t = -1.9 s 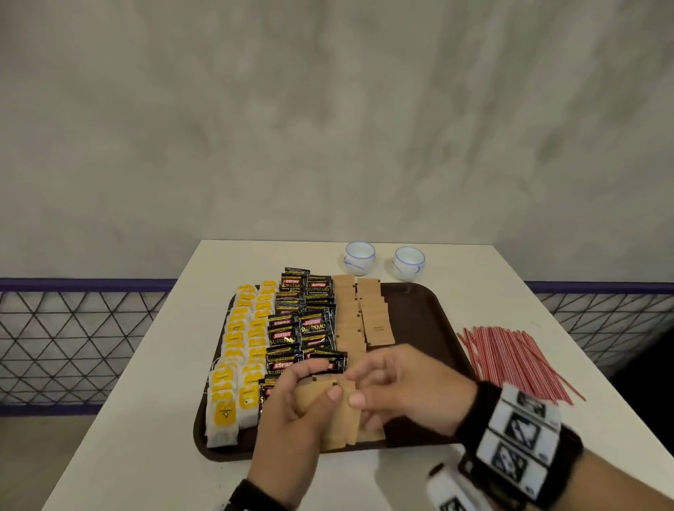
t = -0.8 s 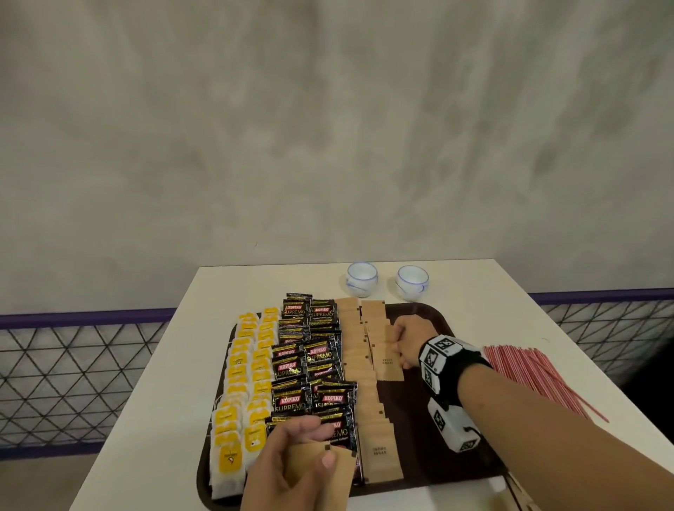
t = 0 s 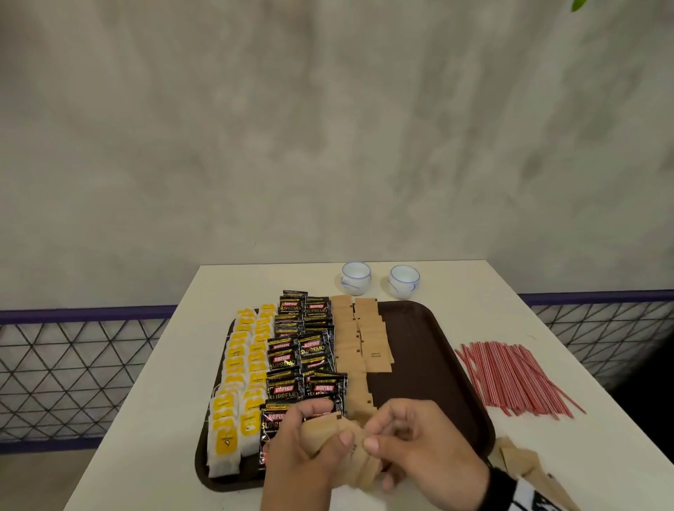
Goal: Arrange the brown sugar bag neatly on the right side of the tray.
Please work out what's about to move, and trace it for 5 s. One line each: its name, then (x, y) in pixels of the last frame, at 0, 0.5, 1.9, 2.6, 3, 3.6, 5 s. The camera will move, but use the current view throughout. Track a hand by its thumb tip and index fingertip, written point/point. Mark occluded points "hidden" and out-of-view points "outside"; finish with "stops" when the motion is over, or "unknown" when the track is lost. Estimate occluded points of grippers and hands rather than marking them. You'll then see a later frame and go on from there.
small stack of brown sugar packets: (330, 445) (313, 444) hidden hidden hidden hidden hidden
brown sugar packet: (363, 461) (387, 404) (377, 359) hidden hidden hidden hidden
brown sugar packet: hidden hidden (371, 402) (381, 369) (386, 382) stops
bunch of brown sugar packets: hidden hidden hidden hidden outside (514, 507) outside
left hand: (363, 451)/(339, 411) (343, 449)/(332, 426) (336, 413)/(320, 390) (294, 429)/(286, 409) outside/(432, 487) outside/(462, 461) outside
right hand: (362, 446)/(366, 443) (407, 403)/(404, 403) (381, 404)/(384, 408) (383, 365)/(394, 373) (538, 451)/(547, 445) outside/(517, 482) outside

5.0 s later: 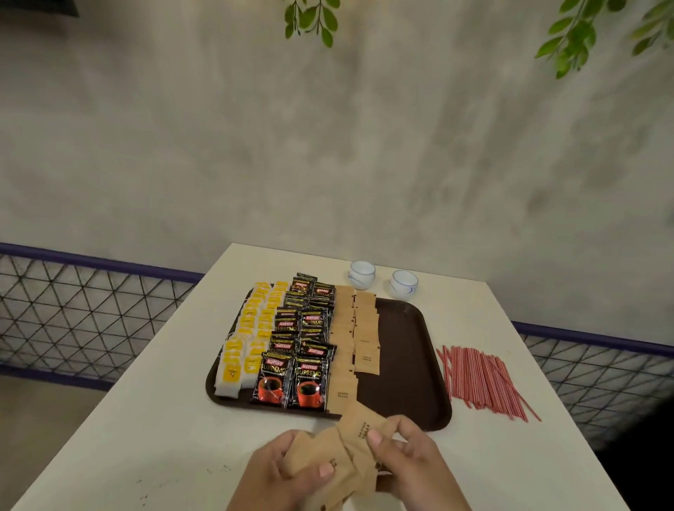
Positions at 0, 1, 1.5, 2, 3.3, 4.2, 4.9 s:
bunch of brown sugar packets: (329, 464) (263, 444) (266, 450) (269, 445) (267, 410) (297, 426) (269, 436)
brown sugar packet: (362, 429) (372, 366) (367, 364) (365, 363) hidden hidden hidden
brown sugar packet: hidden hidden hidden hidden hidden (306, 396) (371, 373)
left hand: (338, 469)/(326, 449) (259, 460)/(264, 439) (272, 453)/(259, 448) (279, 441)/(265, 438) (276, 398)/(273, 384) (316, 411)/(308, 401) (283, 408)/(280, 404)
right hand: (362, 432)/(377, 448) (383, 366)/(383, 372) (377, 362)/(384, 362) (371, 362)/(379, 356) (377, 376)/(378, 371) (317, 413)/(321, 407) (385, 388)/(388, 377)

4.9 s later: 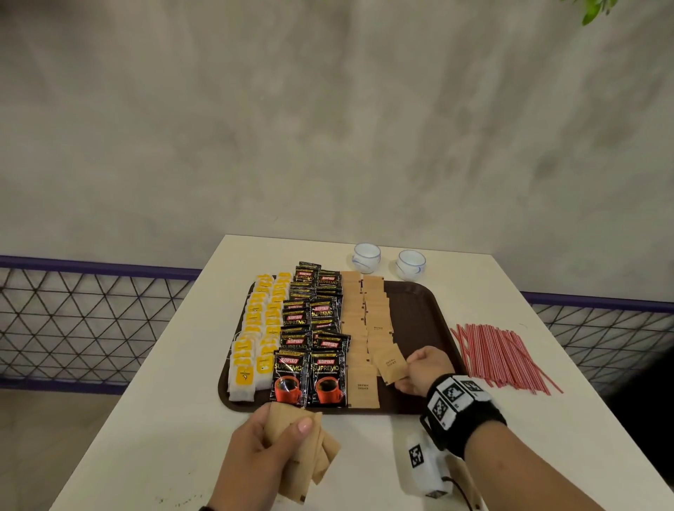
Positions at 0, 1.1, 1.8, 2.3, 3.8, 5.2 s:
bunch of brown sugar packets: (298, 448) (326, 440) (290, 447) (310, 439) (299, 448) (319, 434)
brown sugar packet: hidden (365, 430) (390, 374) (385, 366) hidden hidden
brown sugar packet: hidden hidden hidden hidden (312, 468) (350, 454)
left hand: (308, 414)/(304, 409) (342, 419)/(340, 411) (317, 407)/(302, 403) (323, 412)/(324, 403) (305, 421)/(307, 415) (333, 418)/(337, 413)
right hand: (405, 375)/(407, 364) (356, 463)/(348, 430) (397, 374)/(399, 366) (371, 393)/(375, 390) (411, 389)/(413, 394) (347, 451)/(344, 434)

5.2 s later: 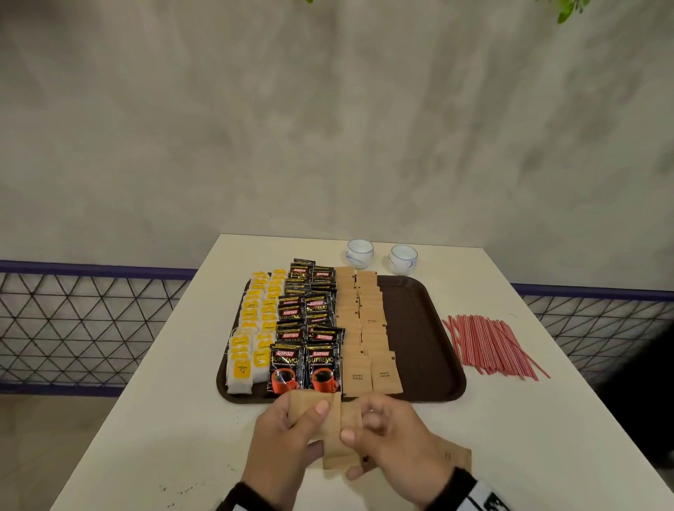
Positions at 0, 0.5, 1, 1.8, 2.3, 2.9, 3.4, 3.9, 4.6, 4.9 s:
brown sugar packet: (343, 437) (394, 372) (387, 376) hidden hidden hidden hidden hidden hidden hidden
brown sugar packet: hidden (285, 418) (306, 420) (376, 365) (368, 370) hidden hidden hidden hidden hidden
brown sugar packet: hidden hidden hidden hidden hidden outside outside (429, 380) (386, 371) hidden
few brown sugar packets: hidden hidden hidden hidden hidden outside outside outside (329, 451) (331, 461)
brown sugar packet: hidden hidden hidden hidden hidden hidden hidden hidden (350, 421) (393, 383)
left hand: (327, 405)/(331, 400) (298, 406)/(300, 401) (305, 401)/(317, 401) (279, 411)/(282, 414) (275, 414)/(278, 415) outside/(434, 458) outside/(449, 503) (390, 510)/(378, 496) (364, 462)/(341, 442) (360, 460)/(346, 446)
right hand: (341, 435)/(338, 419) (402, 368)/(398, 365) (390, 371)/(400, 358) (389, 377)/(395, 367) (366, 378)/(367, 356) outside/(535, 491) outside (431, 379)/(424, 384) (370, 404)/(368, 401) (408, 387)/(408, 384)

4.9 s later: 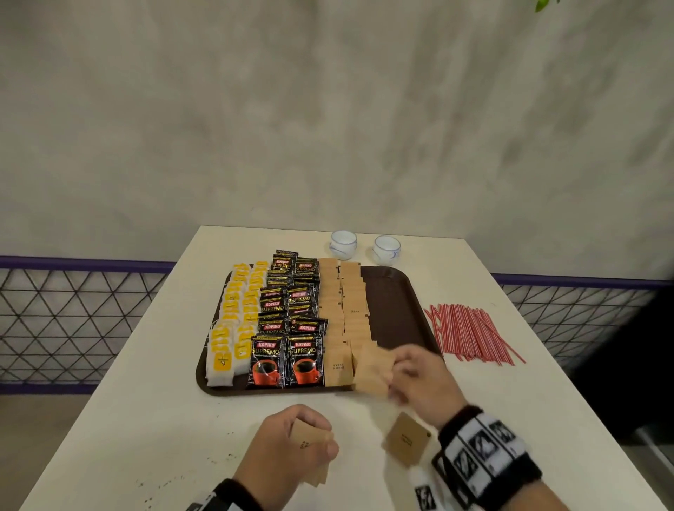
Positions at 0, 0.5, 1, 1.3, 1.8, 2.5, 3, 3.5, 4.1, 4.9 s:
brown sugar packet: (406, 439) (406, 439) (399, 437) (394, 446) (378, 441) (341, 329) hidden hidden hidden hidden
few brown sugar packets: (312, 450) (289, 448) (305, 429) (286, 424) (271, 425) (264, 419) (288, 402) (284, 411) (339, 356) (343, 365)
brown sugar packet: hidden hidden hidden hidden hidden hidden (332, 406) (372, 362) stops
left hand: (340, 448)/(327, 435) (315, 451)/(296, 425) (320, 425)/(304, 411) (301, 415)/(289, 403) (286, 415)/(273, 404) (275, 412)/(262, 400) (315, 408)/(296, 390) (295, 417)/(275, 392) (343, 340)/(347, 337) (257, 418)/(267, 397)
right hand: (389, 375)/(389, 372) (379, 355)/(386, 336) (390, 449)/(397, 420) (385, 455)/(390, 422) (378, 448)/(381, 456) (341, 353)/(333, 334) (339, 395)/(333, 404) (384, 382)/(387, 364) (391, 381)/(399, 376) (422, 397)/(412, 367)

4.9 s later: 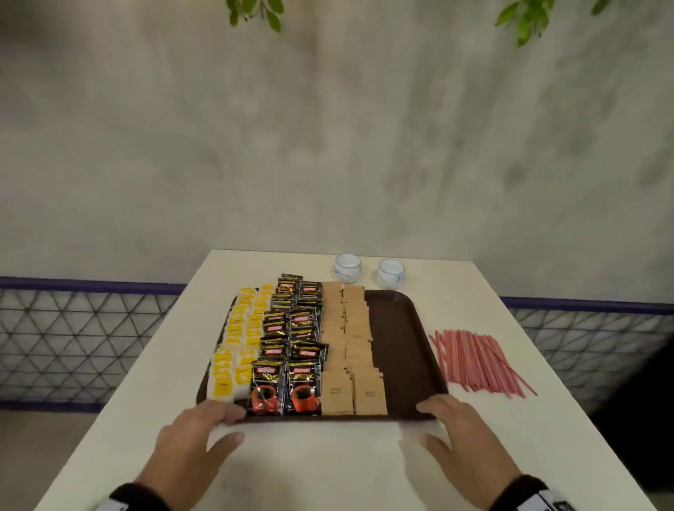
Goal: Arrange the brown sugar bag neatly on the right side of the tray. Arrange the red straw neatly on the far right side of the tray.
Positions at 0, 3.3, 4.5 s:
bunch of red straws: (476, 361) hidden (507, 420)

